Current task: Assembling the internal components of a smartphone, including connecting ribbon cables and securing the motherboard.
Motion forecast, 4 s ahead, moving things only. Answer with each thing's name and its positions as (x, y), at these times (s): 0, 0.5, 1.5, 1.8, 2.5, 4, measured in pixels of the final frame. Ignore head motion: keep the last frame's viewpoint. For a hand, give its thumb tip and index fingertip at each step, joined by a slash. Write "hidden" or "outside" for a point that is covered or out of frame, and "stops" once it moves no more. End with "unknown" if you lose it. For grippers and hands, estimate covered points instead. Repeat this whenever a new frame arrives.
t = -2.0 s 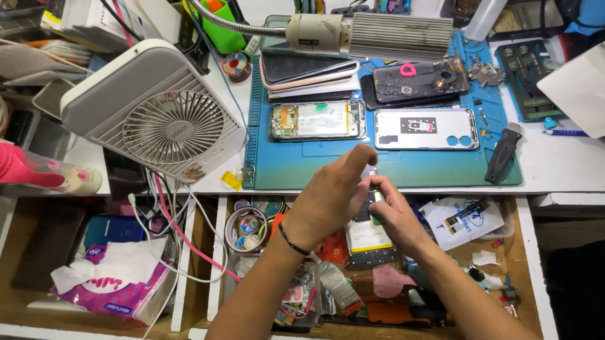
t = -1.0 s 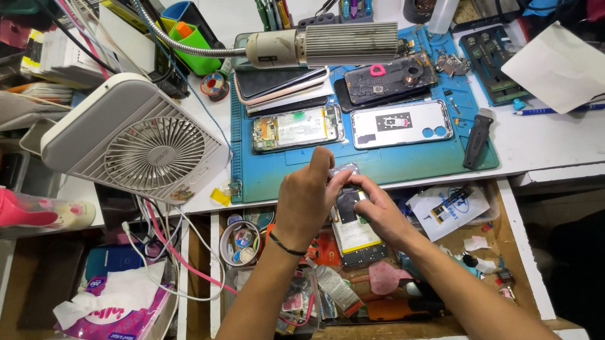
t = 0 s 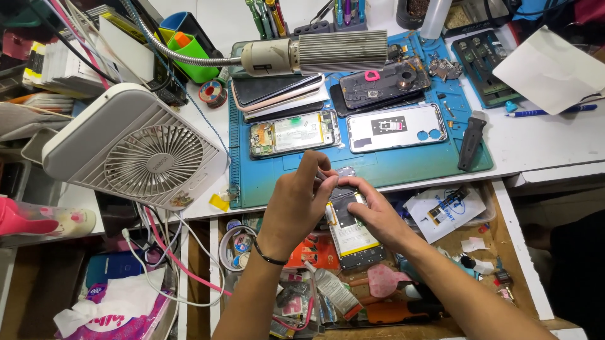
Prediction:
gray precision screwdriver: (321, 174) (340, 176) (359, 179) (346, 173) (348, 174) (285, 187)
left hand: (335, 180)/(329, 169) (351, 183)/(347, 173) (362, 184)/(359, 162) (361, 167)/(344, 163) (363, 181)/(351, 159) (301, 187)/(274, 170)
right hand: (348, 212)/(333, 181) (353, 206)/(360, 157) (352, 212)/(357, 159) (352, 208)/(357, 156) (350, 210)/(333, 178) (346, 213)/(328, 183)

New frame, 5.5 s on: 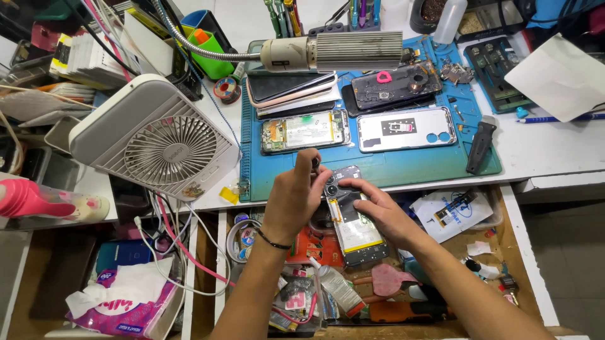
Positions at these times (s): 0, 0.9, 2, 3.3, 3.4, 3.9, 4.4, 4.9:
gray precision screwdriver: (316, 168) (321, 168) (310, 171) (301, 169) (299, 169) (307, 189) (307, 189) (332, 187)
left hand: (329, 173)/(320, 162) (325, 176)/(331, 152) (324, 172)/(312, 159) (316, 173)/(310, 163) (314, 171)/(306, 157) (322, 193)/(313, 175) (320, 192)/(311, 174) (331, 197)/(338, 183)

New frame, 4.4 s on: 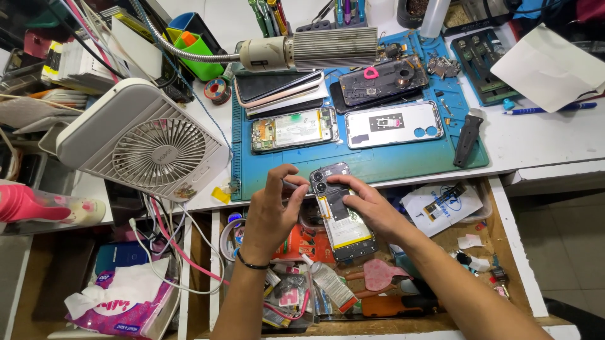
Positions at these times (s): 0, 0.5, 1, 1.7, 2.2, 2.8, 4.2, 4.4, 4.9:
gray precision screwdriver: (292, 186) (316, 183) (300, 181) (295, 179) (297, 185) (303, 180) (308, 181) (313, 181) (314, 181)
left hand: (305, 189)/(296, 171) (317, 194)/(322, 180) (317, 180)/(298, 177) (314, 179)/(294, 176) (303, 191)/(303, 173) (314, 186)/(305, 179) (325, 184)/(319, 171) stops
right hand: (346, 201)/(326, 178) (344, 204)/(325, 180) (345, 202)/(328, 179) (342, 203)/(321, 196) (343, 203)/(329, 212) (343, 203)/(332, 213) (341, 210)/(331, 220) stops

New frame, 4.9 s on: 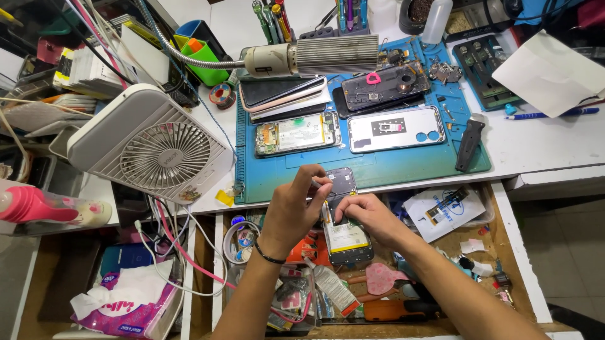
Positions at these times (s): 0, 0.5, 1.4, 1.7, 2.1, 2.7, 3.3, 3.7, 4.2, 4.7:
opened black smartphone with exposed battery: (345, 218) (346, 219) (346, 218) (346, 218) (345, 216) (344, 215) (353, 206) (423, 157) (442, 148) (460, 146)
gray precision screwdriver: (316, 184) hidden hidden (324, 178) (313, 184) (301, 186) (281, 166) (292, 166) (285, 163) (281, 165)
left hand: (329, 188)/(325, 175) (332, 196)/(341, 185) (334, 186)/(326, 180) (336, 183)/(327, 173) (328, 186)/(315, 169) (318, 184)/(300, 164) (287, 169)/(282, 154) (285, 172)/(298, 158) (275, 167)/(283, 154) (389, 288)/(401, 261)
right hand: (344, 213)/(333, 222) (344, 212)/(334, 222) (343, 213)/(333, 224) (344, 212)/(334, 222) (345, 212)/(334, 222) (345, 213)/(333, 222) (358, 202)/(352, 214) (430, 159)/(414, 167) (454, 152)/(440, 158) (478, 149)/(465, 151)

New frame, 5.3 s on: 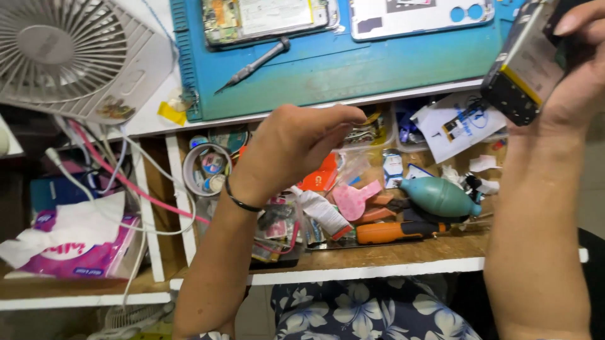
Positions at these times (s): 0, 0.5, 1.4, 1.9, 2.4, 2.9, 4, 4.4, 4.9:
opened black smartphone with exposed battery: (531, 52) (508, 58) (514, 57) (526, 50) (520, 48) (548, 37) (526, 44) (541, 39) (536, 37)
yellow folding magnifier: (372, 117) (372, 117) (355, 151) (345, 139) (324, 130) (357, 155) (334, 153) stops
purple toothbrush: hidden hidden (343, 142) (342, 126) (319, 115) (297, 141) (322, 136) stops
clear plastic tray of metal parts: (359, 132) (359, 132) (350, 173) (337, 168) stops
white spare-part packet with flex cable: (460, 123) (460, 123) (460, 123) (460, 123) (460, 123) (460, 123) (483, 151) (475, 131) (481, 141)
left hand: (349, 130)/(358, 124) (272, 172)/(281, 156) (352, 161)/(342, 169) (329, 151)/(336, 131) (319, 148)/(324, 127) (376, 173)/(384, 133) (450, 143)/(463, 132) (445, 110)/(436, 118) (457, 128)/(452, 135)
right hand: (597, 21)/(563, 32) (541, 55)/(514, 32) (542, 64)/(523, 67) (552, 58)/(533, 63) (549, 55)/(528, 60) (573, 48)/(556, 54) (546, 55)/(524, 64) (564, 49)/(539, 58) (563, 47)/(542, 55)

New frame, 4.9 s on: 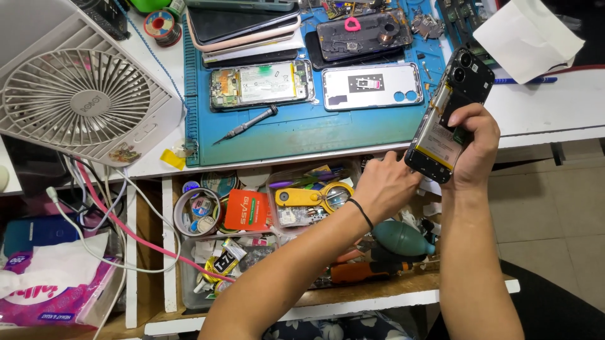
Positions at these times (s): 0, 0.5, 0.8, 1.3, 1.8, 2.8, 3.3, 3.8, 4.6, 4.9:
opened black smartphone with exposed battery: (449, 114) (449, 116) (450, 117) (456, 117) (453, 117) (424, 128) (446, 117) (441, 118) (405, 130) (381, 142)
yellow folding magnifier: (314, 196) (314, 196) (314, 196) (314, 196) (314, 196) (314, 196) (314, 196) (328, 181) stops
clear plastic tray of metal parts: (310, 200) (310, 200) (310, 200) (310, 200) (310, 200) (310, 200) (310, 200) (329, 188) stops
white spare-part packet with flex cable: (428, 187) (422, 183) (422, 183) (422, 182) (422, 181) (419, 179) stops
left hand: (410, 177)/(408, 183) (399, 177)/(406, 175) (399, 171)/(399, 177) (396, 164)/(404, 171) (401, 178)/(396, 182) (219, 129)/(233, 108) (263, 165)/(282, 170) (312, 184)/(311, 180) (316, 204)/(312, 200) (316, 210)/(311, 201)
right hand: (467, 122)/(454, 126) (467, 122)/(454, 127) (470, 123)/(458, 127) (473, 122)/(463, 126) (470, 124)/(461, 127) (431, 131)/(416, 136) (455, 123)/(440, 131) (454, 126)/(442, 130) (410, 137)/(398, 141) (387, 148)/(377, 155)

